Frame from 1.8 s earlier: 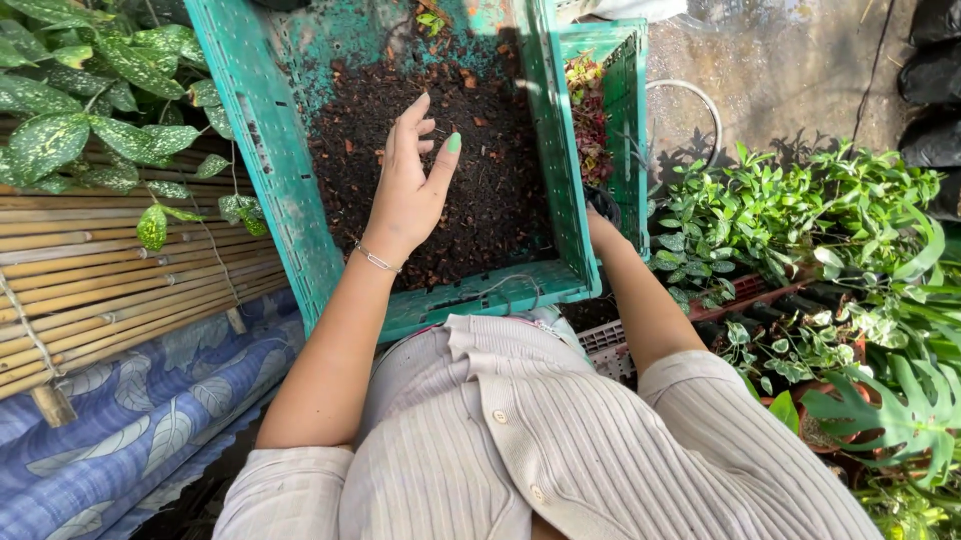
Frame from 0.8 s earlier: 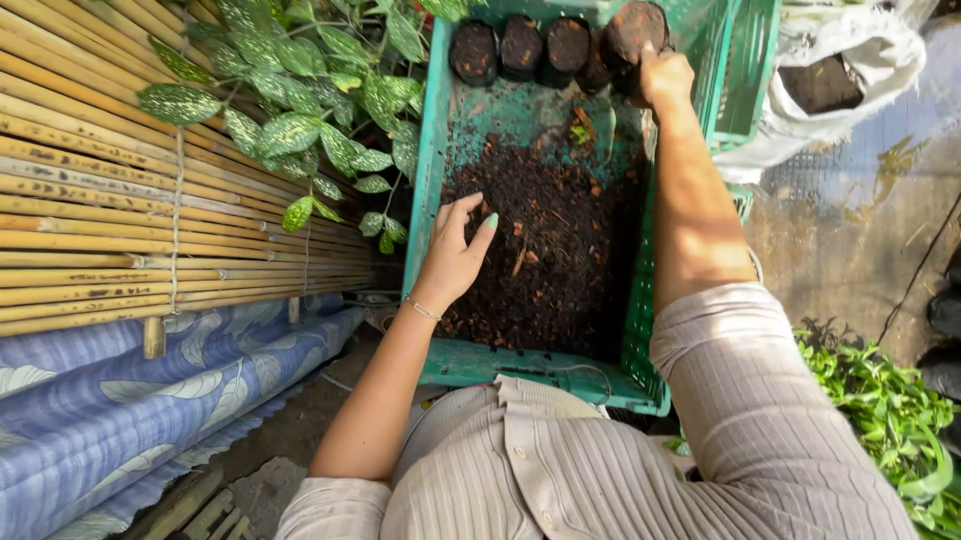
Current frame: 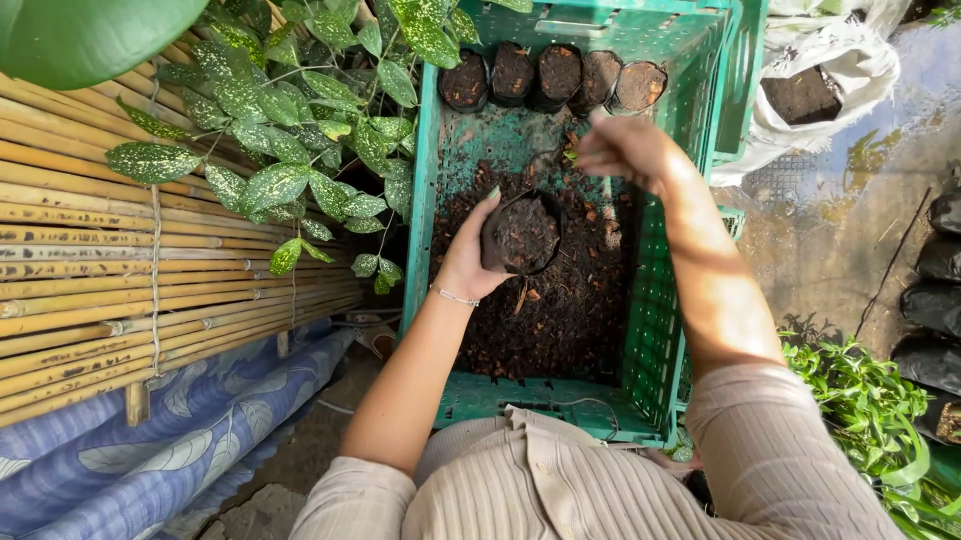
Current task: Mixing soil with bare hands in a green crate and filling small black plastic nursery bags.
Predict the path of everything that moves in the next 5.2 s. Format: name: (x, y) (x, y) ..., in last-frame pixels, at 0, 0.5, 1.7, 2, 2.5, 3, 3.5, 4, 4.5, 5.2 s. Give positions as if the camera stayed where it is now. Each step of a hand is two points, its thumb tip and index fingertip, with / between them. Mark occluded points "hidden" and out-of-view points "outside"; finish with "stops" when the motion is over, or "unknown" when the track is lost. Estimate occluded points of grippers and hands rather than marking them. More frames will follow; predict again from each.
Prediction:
black plastic nursery bag: (521, 233) (477, 235) (511, 307) (518, 310) (536, 297) (531, 292) (512, 306) (504, 304) (519, 290) (731, 341)
black plastic nursery bag: (638, 87) (632, 98) (595, 296) (598, 350) (569, 346) (557, 332) (564, 332) (572, 353) (576, 353) (756, 360)
left hand: (495, 197)/(528, 201) (443, 207)/(475, 201) (479, 256)/(525, 273) (541, 298)/(518, 274) (550, 319)/(556, 277) (531, 326)/(548, 278) (519, 327)/(519, 291) (524, 337)/(511, 288) (534, 315)/(508, 258) (590, 333)/(571, 271)
right hand: (599, 114)/(584, 144) (647, 106)/(634, 107) (646, 284)/(610, 258) (588, 329)/(617, 294) (556, 347)/(569, 293) (550, 336)/(553, 295) (556, 320)/(564, 289) (584, 321)/(585, 300) (588, 322)/(589, 302) (740, 352)/(763, 343)

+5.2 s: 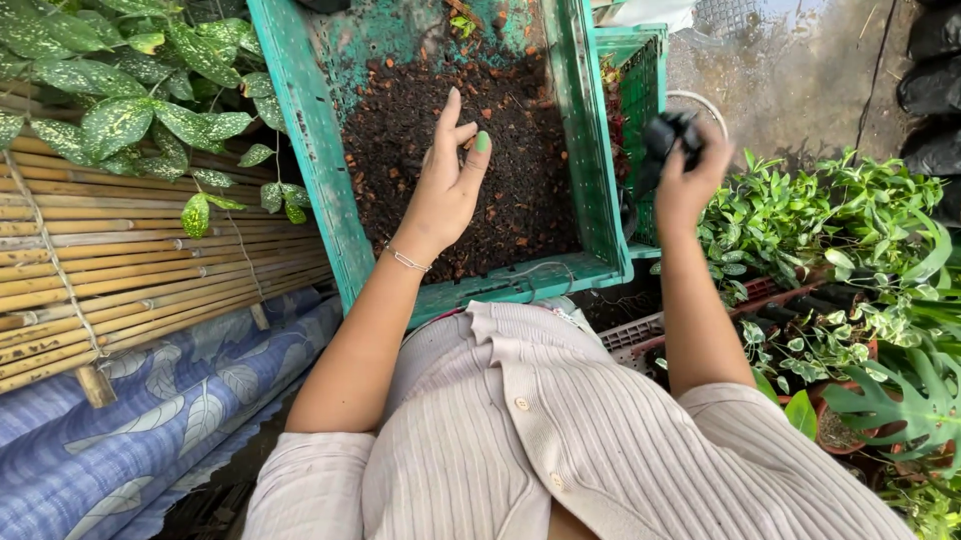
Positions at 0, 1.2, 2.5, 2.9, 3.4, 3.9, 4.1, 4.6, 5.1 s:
black plastic nursery bag: hidden outside (426, 54) (480, 86) (548, 74) (493, 138) (486, 139) (475, 109) (498, 88)
black plastic nursery bag: outside outside (402, 125) (426, 125) (426, 135) (437, 125) (446, 129) (446, 125) (426, 124)
left hand: (485, 145)/(451, 92) (406, 145)/(376, 124) (322, 114)/(402, 76) (345, 107)/(435, 81) (357, 109)/(402, 104) (461, 142)/(412, 103) (468, 145)/(430, 108) (471, 135)/(431, 107) (459, 138)/(389, 100)
right hand: (678, 147)/(696, 125) outside (435, 111)/(439, 95) (477, 158)/(480, 77) (545, 136)/(560, 44) (502, 172)/(483, 103) (494, 176)/(472, 106) (491, 146)/(477, 51) (492, 126)/(491, 53)

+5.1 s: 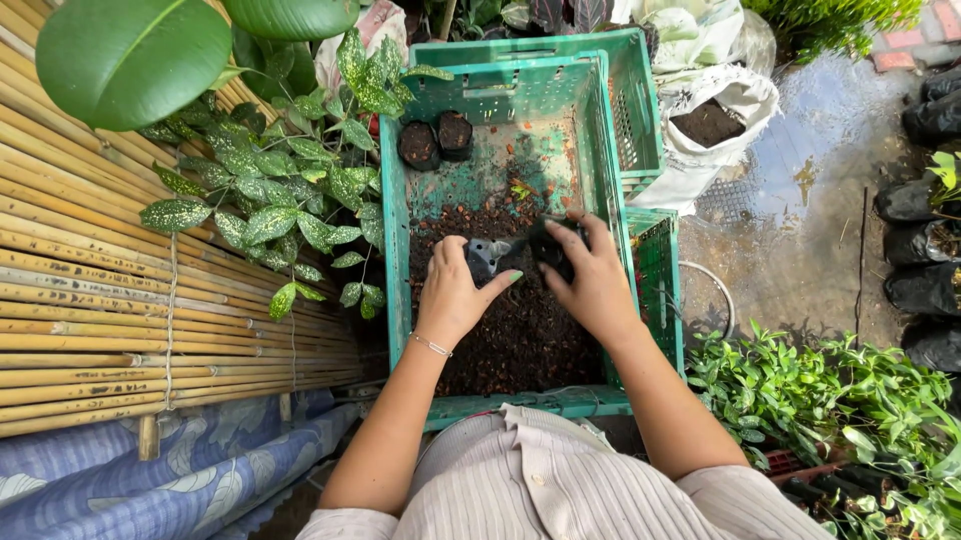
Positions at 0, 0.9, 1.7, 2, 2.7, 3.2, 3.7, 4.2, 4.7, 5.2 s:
black plastic nursery bag: (556, 245) (718, 271) hidden hidden hidden hidden hidden hidden hidden hidden
black plastic nursery bag: (483, 260) (692, 280) hidden hidden hidden hidden hidden hidden hidden hidden
black plastic nursery bag: (453, 137) (453, 137) (453, 137) (453, 137) (443, 110) (458, 118) (498, 220) (539, 288) (554, 275) (540, 285)
black plastic nursery bag: (417, 145) (417, 145) (417, 145) (417, 145) (417, 145) (425, 147) (461, 270) (478, 325) (474, 307) (497, 291)
left hand: (516, 275)/(465, 241) (534, 278)/(526, 274) (511, 283)/(495, 272) (483, 281)/(465, 271) (453, 284)/(445, 279) (457, 273)/(462, 273) (411, 253)/(463, 227) (439, 289)/(489, 280) (436, 282)/(473, 279) (515, 305)/(495, 263)
right hand: (544, 270)/(551, 220) (720, 284)/(738, 271) (606, 345)/(605, 352) (645, 301)/(657, 300) (419, 130)/(439, 123) (443, 127)/(450, 127) (482, 249)/(503, 250) (526, 338)/(514, 275) (567, 317)/(570, 246) (541, 312)/(538, 271)

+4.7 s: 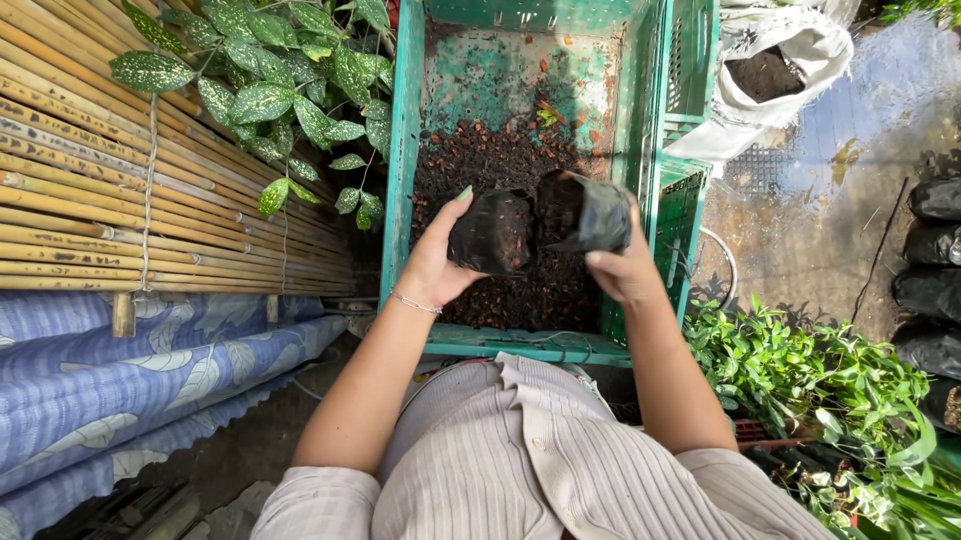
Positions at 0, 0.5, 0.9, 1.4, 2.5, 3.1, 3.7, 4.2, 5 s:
black plastic nursery bag: (584, 213) (566, 221) (581, 207) (578, 213) (695, 304) hidden hidden hidden hidden
black plastic nursery bag: (493, 233) (520, 220) (513, 191) (499, 190) (671, 304) hidden hidden hidden hidden
left hand: (459, 197)/(497, 201) (536, 238)/(524, 188) (538, 225)/(519, 169) (523, 201)/(503, 150) (522, 197)/(506, 165) (463, 231)/(433, 201) (458, 176)/(433, 153) (469, 196)/(449, 166) (489, 204)/(444, 205)
right hand: (592, 258)/(608, 184) (562, 250)/(568, 206) (567, 234)/(588, 188) (563, 237)/(582, 186) (683, 322)/(679, 306) (594, 307)/(580, 307) (570, 88)/(574, 72) (576, 158)/(577, 174) (566, 158)/(564, 190)

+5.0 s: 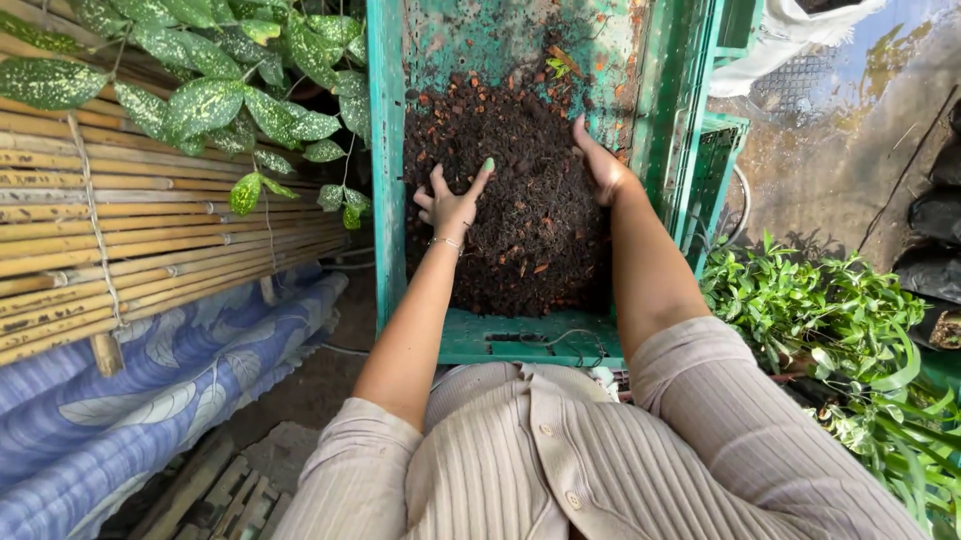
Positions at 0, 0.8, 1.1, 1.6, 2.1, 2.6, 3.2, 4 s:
pile of dark potting soil: (514, 195) (503, 184) (507, 182) (507, 192) (510, 210) (514, 199) (515, 181) (512, 172)
left hand: (488, 170)/(437, 166) (521, 311)/(500, 200) (487, 273)/(486, 197) (466, 246)/(491, 198) (509, 246)/(511, 189) (459, 134)/(428, 126) (461, 126)/(425, 133) (490, 143)/(448, 138)
right hand: (576, 116)/(570, 143) (521, 301)/(510, 227) (530, 286)/(503, 219) (547, 271)/(526, 217) (536, 247)/(549, 212) (564, 126)/(579, 115) (590, 138)/(593, 145) (585, 117)/(576, 128)

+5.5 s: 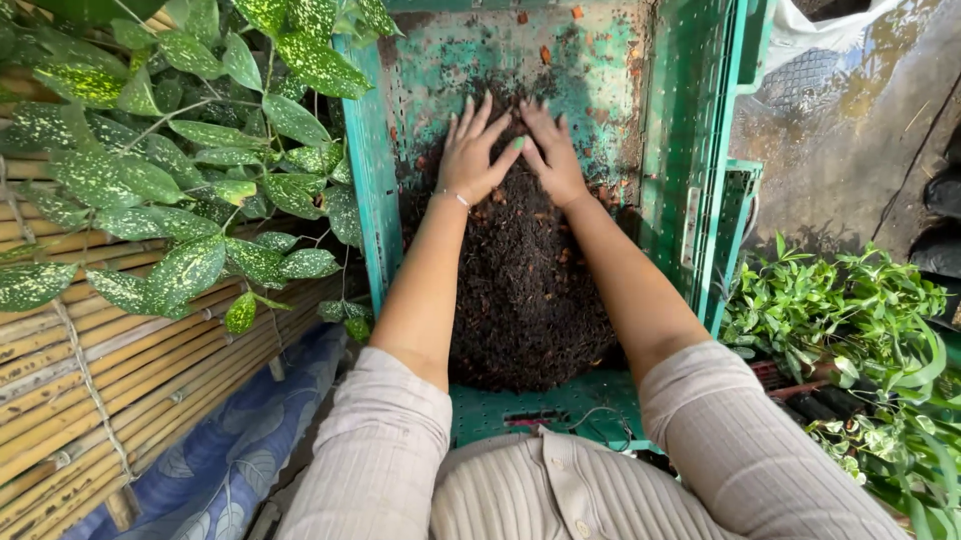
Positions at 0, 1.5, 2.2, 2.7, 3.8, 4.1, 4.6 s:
pile of dark potting soil: (522, 270) (523, 269) (521, 267) (534, 337) (524, 270) stops
left hand: (521, 145)/(508, 112) (495, 421)/(473, 320) (487, 326)/(481, 305) (527, 366)/(511, 304) (442, 313)/(416, 323) (457, 310)/(421, 313) (474, 294)/(442, 294)
right hand: (523, 143)/(529, 105) (577, 408)/(565, 319) (565, 344)/(561, 302) (565, 379)/(569, 318) (632, 297)/(636, 300) (625, 292)/(583, 284) (627, 288)/(577, 279)

